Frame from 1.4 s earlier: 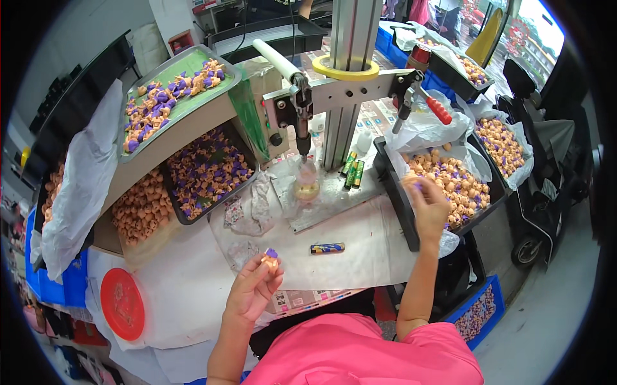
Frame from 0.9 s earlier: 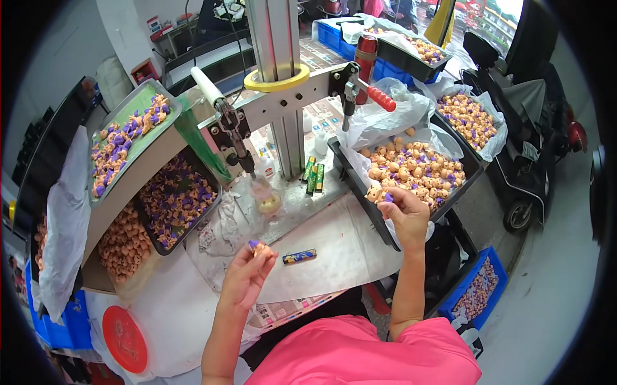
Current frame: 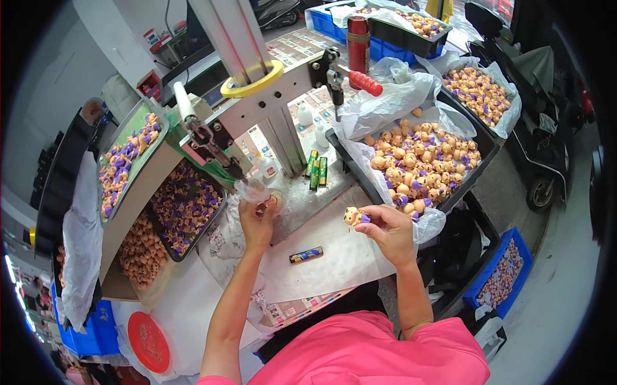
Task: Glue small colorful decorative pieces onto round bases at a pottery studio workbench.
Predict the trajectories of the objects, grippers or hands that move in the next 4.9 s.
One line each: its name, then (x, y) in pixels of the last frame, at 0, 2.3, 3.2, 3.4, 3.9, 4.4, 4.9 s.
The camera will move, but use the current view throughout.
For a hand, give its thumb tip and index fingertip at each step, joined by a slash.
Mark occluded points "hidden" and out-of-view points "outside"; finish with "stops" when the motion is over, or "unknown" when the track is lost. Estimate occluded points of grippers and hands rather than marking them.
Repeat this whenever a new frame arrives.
handful of round peach doll heads: hidden hidden hidden hidden hidden (151, 329) (181, 337)
white glue bottle with yellow nozzle: hidden (241, 284) (241, 284) (241, 284) (241, 284) (241, 284) (267, 276)
left hand: (273, 206)/(267, 198) (167, 292)/(156, 282) (101, 243)/(98, 238) (92, 243)/(92, 238) (95, 266)/(94, 263) (143, 323)/(145, 315) (173, 335)/(174, 325)
right hand: (357, 227)/(361, 212) (377, 225)/(364, 219) (239, 286)/(240, 279) (229, 300)/(233, 294) (194, 304)/(193, 300) (183, 316)/(174, 307) (203, 325)/(204, 313)

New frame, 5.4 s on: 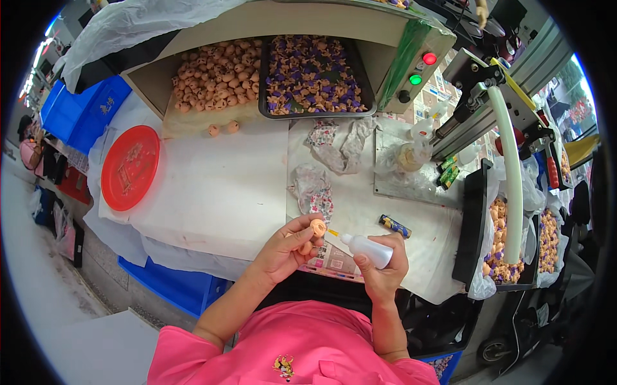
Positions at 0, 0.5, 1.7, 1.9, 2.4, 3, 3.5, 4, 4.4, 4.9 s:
handful of round peach doll heads: (312, 236) (312, 233) (316, 231) (316, 231) (319, 231) (319, 230) (303, 231) (234, 227) (212, 238) (228, 214)
white glue bottle with yellow nozzle: (368, 250) (364, 248) (365, 251) (364, 252) (366, 255) (368, 256) (359, 221) (335, 209) stops
left hand: (309, 230)/(319, 216) (309, 227)/(318, 214) (314, 226)/(322, 214) (314, 226)/(322, 214) (317, 226)/(325, 213) (316, 226)/(324, 212) (297, 221)/(312, 212) (226, 215)/(247, 204) (203, 225)/(224, 216) (218, 203)/(239, 192)
right hand: (352, 256)/(372, 241) (346, 251)/(364, 235) (350, 248)/(368, 236) (351, 248)/(368, 236) (356, 250)/(372, 238) (358, 250)/(374, 239) (345, 224)/(360, 212) (310, 135)/(311, 123) (292, 85)/(285, 80) (294, 106)/(292, 96)

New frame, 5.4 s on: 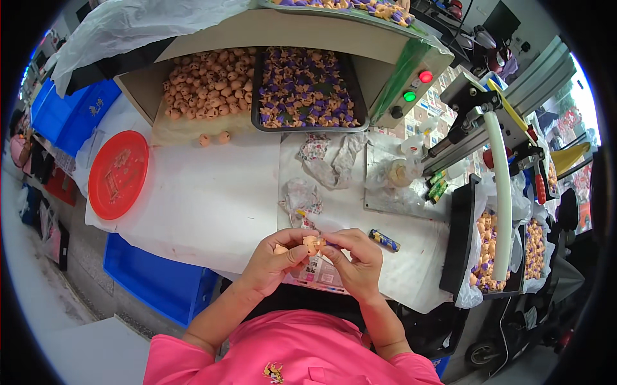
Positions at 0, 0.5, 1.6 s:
white press lever handle: (503, 194) (503, 194) (539, 153)
handful of round peach doll heads: (302, 247) (324, 267) (329, 266)
small purple doll body: (323, 244) (346, 266) (344, 252)
left hand: (305, 249)/(312, 234) (333, 273)/(333, 255) (326, 257)/(332, 254)
right hand: (323, 251)/(326, 235) (347, 270)/(353, 259) (542, 169)/(545, 148)

